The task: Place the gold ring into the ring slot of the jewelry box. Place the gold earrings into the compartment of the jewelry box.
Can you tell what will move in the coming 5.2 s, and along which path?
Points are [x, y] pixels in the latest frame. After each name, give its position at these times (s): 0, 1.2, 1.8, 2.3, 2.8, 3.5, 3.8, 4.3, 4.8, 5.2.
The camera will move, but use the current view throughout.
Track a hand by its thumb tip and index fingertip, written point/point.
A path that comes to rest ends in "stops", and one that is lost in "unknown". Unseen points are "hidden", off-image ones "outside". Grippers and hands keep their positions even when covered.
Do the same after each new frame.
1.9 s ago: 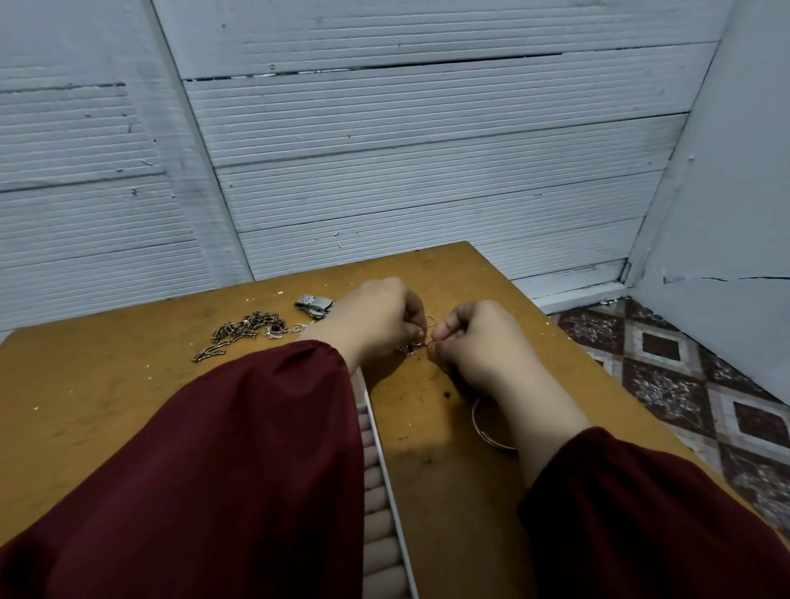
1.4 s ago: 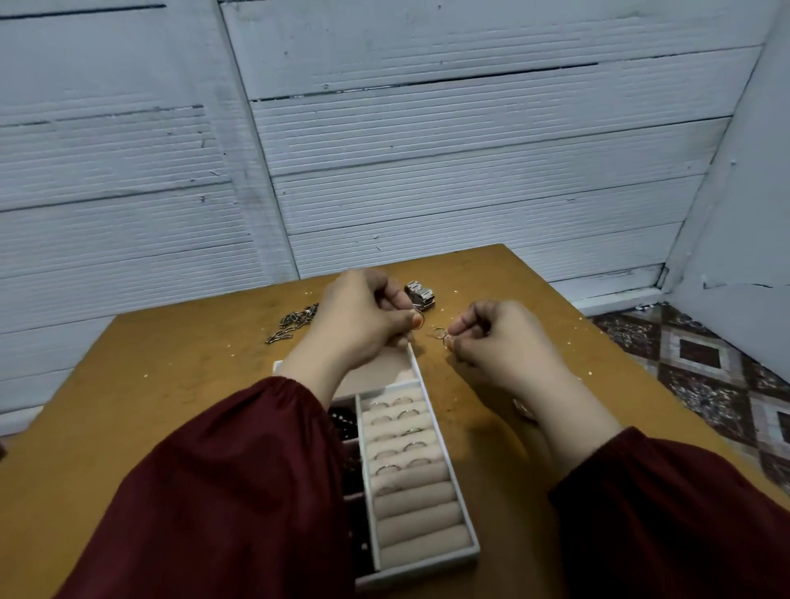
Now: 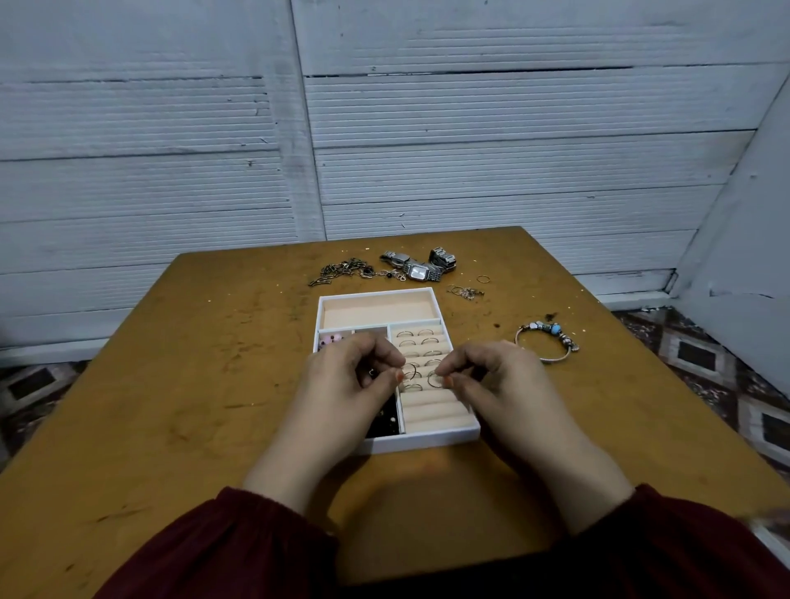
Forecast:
thin gold ring: [407, 372] [407, 372] [416, 391] [419, 400] stops
left hand: [397, 371]/[404, 368] [397, 372]/[402, 370] [407, 384]/[415, 383] [414, 391]/[425, 390] [412, 388]/[427, 390] [413, 382]/[426, 381] [405, 371]/[418, 368] [387, 322]/[398, 320] [403, 271]/[408, 264] [427, 260]/[433, 255]
right hand: [448, 376]/[435, 378] [459, 369]/[441, 370] [465, 369]/[443, 338] [463, 369]/[440, 336] [462, 369]/[441, 336] [463, 368]/[441, 336] [461, 364]/[443, 336] [467, 361]/[448, 337] [478, 300]/[467, 288] [490, 276]/[484, 270]

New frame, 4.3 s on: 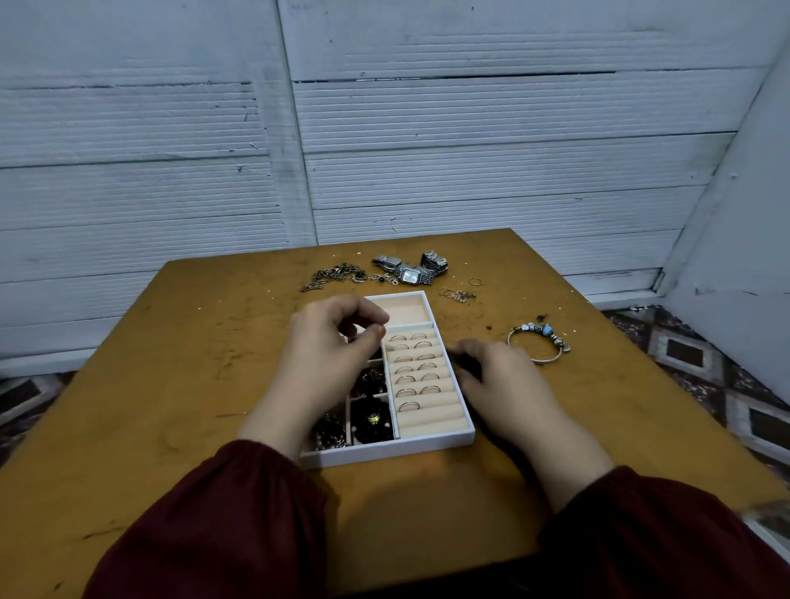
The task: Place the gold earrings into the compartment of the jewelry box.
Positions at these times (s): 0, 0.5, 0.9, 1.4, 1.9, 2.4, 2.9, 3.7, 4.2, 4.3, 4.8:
thin gold ring: hidden hidden hidden hidden hidden hidden hidden [458, 270] [401, 289] [384, 298] [344, 362]
gold tassel earring: [463, 296] [463, 296] [463, 296] [463, 296] [469, 274] [481, 272] [483, 272] [478, 270] [445, 297] [437, 304] [432, 339]
left hand: [379, 326]/[390, 325] [395, 276]/[400, 268] [418, 264]/[425, 259] [440, 264]/[446, 263] [455, 280]/[462, 278] [462, 290]/[462, 287] [461, 295]/[453, 292] [456, 276]/[451, 266] [400, 295]/[391, 288] [385, 306]/[375, 299] [344, 365]/[348, 353]
right hand: [460, 364]/[441, 340] [470, 302]/[459, 291] [482, 279]/[475, 273] [477, 289]/[479, 289] [478, 255]/[477, 256] [487, 250]/[485, 250] [487, 255]/[484, 255] [484, 249]/[482, 249] [452, 274]/[451, 271] [442, 283]/[443, 281] [445, 319]/[442, 317]

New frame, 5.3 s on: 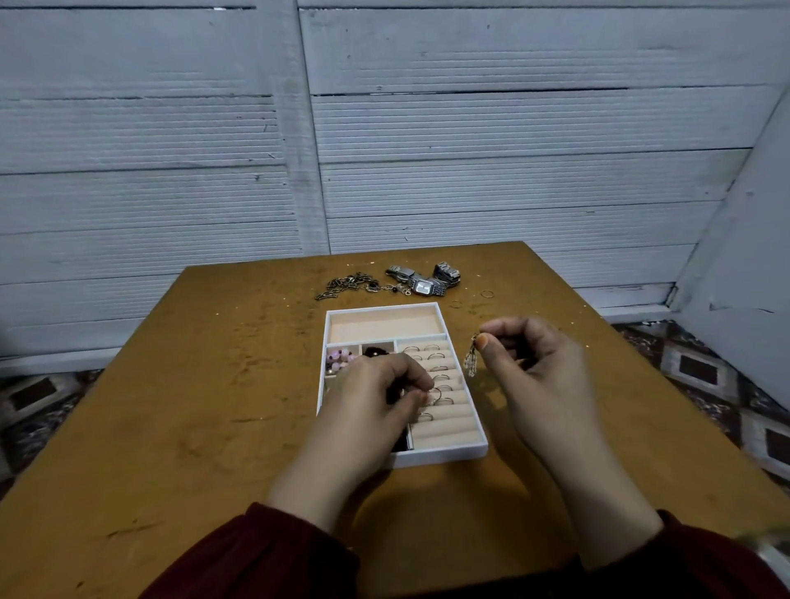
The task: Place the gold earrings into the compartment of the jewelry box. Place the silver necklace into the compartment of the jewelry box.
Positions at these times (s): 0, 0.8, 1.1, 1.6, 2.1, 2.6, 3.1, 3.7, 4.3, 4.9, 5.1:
thin gold ring: [433, 395] [449, 413] stops
gold tassel earring: [472, 358] [475, 358] [477, 356] [476, 360] [473, 361] [433, 370] [356, 404] [326, 443] [328, 439] hidden hidden
left hand: [425, 389]/[438, 389] [451, 394]/[461, 389] [450, 394]/[462, 390] [451, 395]/[463, 393] [414, 375]/[433, 368] [281, 409]/[284, 377] [292, 413]/[271, 376] stops
right hand: [480, 337]/[480, 333] [484, 334]/[484, 332] [485, 333]/[485, 328] [485, 336]/[485, 333] [480, 337]/[479, 334] [440, 346]/[439, 343] [360, 380]/[356, 380] [327, 424]/[318, 421] [328, 425]/[323, 413] [348, 394]/[336, 377] [347, 379]/[335, 362]

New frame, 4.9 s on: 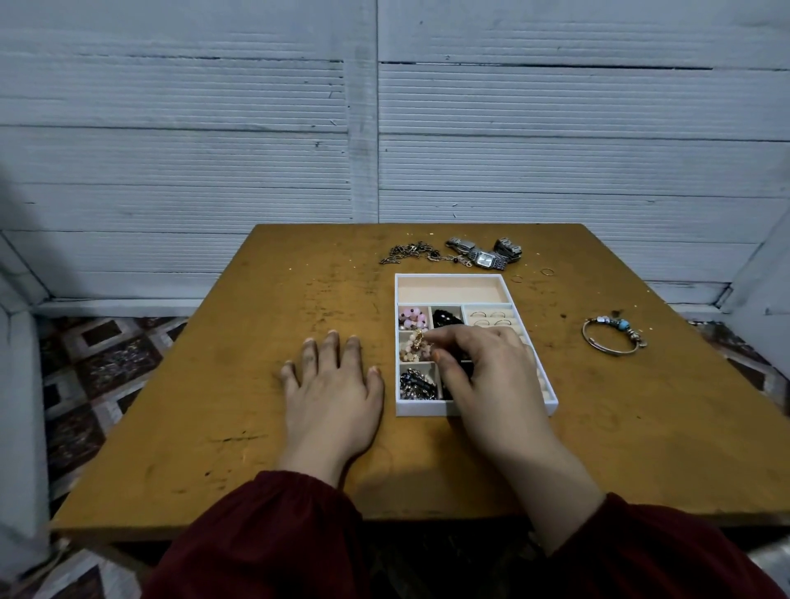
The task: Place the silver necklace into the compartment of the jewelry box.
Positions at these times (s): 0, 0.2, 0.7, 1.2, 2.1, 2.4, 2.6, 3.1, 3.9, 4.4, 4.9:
black bead drop earring: [460, 261] [460, 261] [460, 261] [460, 261] [451, 257] [461, 249] [464, 242] [475, 241] [480, 242] [480, 236] [487, 227]
silver chain necklace: [411, 252] [411, 252] [411, 252] [411, 252] [411, 252] [411, 252] [411, 252] [435, 256] [435, 257] [437, 247] [435, 242]
left hand: [373, 358]/[351, 326] [372, 358]/[352, 326] [367, 305]/[358, 289] [378, 257]/[382, 248] [388, 252]/[394, 242] [386, 254]/[389, 243] [388, 253]/[391, 243] [431, 249]/[433, 245] [433, 259]/[437, 247] [431, 245]/[443, 229] [432, 221]/[440, 198]
right hand: [435, 344]/[423, 328] [434, 331]/[422, 314] [432, 279]/[423, 266] [471, 236]/[466, 229] [453, 244]/[454, 244] [460, 234]/[461, 239] [466, 226]/[465, 229] [480, 224]/[476, 223] [485, 226]/[482, 223] [483, 220]/[481, 218] [493, 206]/[492, 203]

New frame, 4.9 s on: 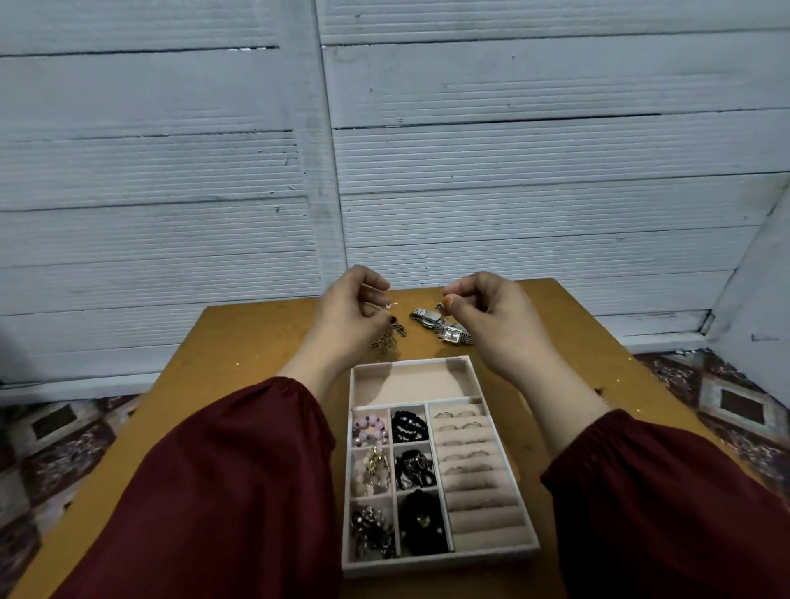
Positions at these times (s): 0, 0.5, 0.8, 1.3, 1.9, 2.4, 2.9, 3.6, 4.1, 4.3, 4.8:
black bead drop earring: [441, 321] [425, 347] [405, 338] [400, 331] hidden hidden hidden hidden hidden hidden hidden
silver chain necklace: [389, 333] [371, 345] [366, 345] [364, 345] [358, 350] [344, 368] [341, 367] [336, 372] [346, 357] [343, 353] [332, 352]
left hand: [384, 312]/[389, 289] [350, 314]/[346, 292] [333, 315]/[330, 296] [336, 319]/[332, 301] [332, 334]/[325, 316] [328, 331]/[317, 316] [319, 338]/[305, 312] [329, 352]/[317, 312] [325, 348]/[320, 330] [323, 344]/[317, 334] [317, 342]/[314, 333]
right hand: [446, 296]/[443, 295] [431, 325]/[429, 326] [412, 315]/[410, 316] [406, 313]/[404, 314] [398, 347]/[399, 348] [331, 349]/[338, 341] [329, 341]/[331, 336] [323, 340]/[325, 340] [334, 328]/[332, 332] [335, 329]/[329, 327] [328, 342]/[323, 338]

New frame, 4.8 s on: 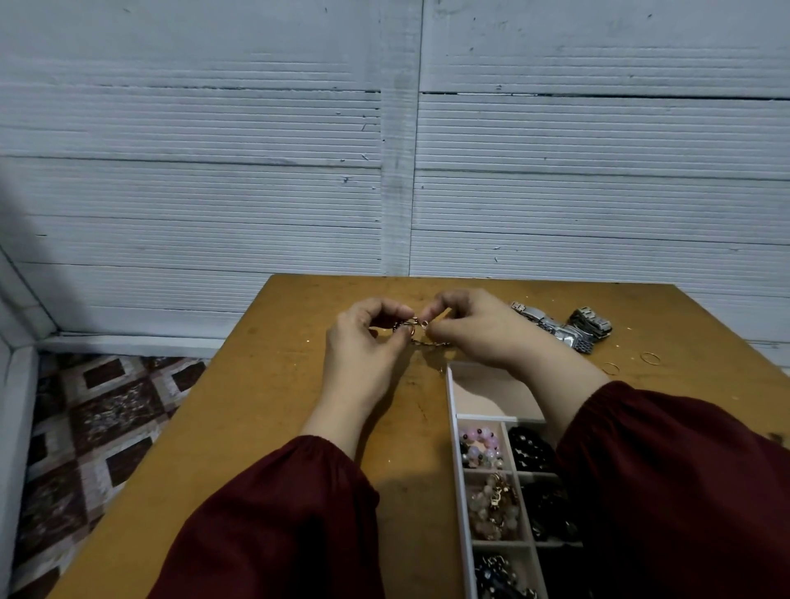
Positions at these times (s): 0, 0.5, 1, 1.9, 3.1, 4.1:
black bead drop earring: hidden hidden hidden [509, 347] [521, 342] [556, 336]
black bead drop earring: [418, 324] [411, 323] [409, 321] [528, 306] [583, 318] [621, 348]
silver chain necklace: [428, 342] [422, 343] [421, 344] [486, 338] stops
left hand: [409, 327]/[413, 316] [406, 328]/[411, 313] [406, 327]/[412, 310] [457, 320]/[473, 300] [507, 331]/[507, 324] [533, 311]/[548, 300]
right hand: [425, 329]/[418, 324] [422, 320]/[421, 326] [419, 325]/[423, 333] [525, 279]/[524, 280] [579, 294]/[582, 293] [621, 305]/[628, 310]

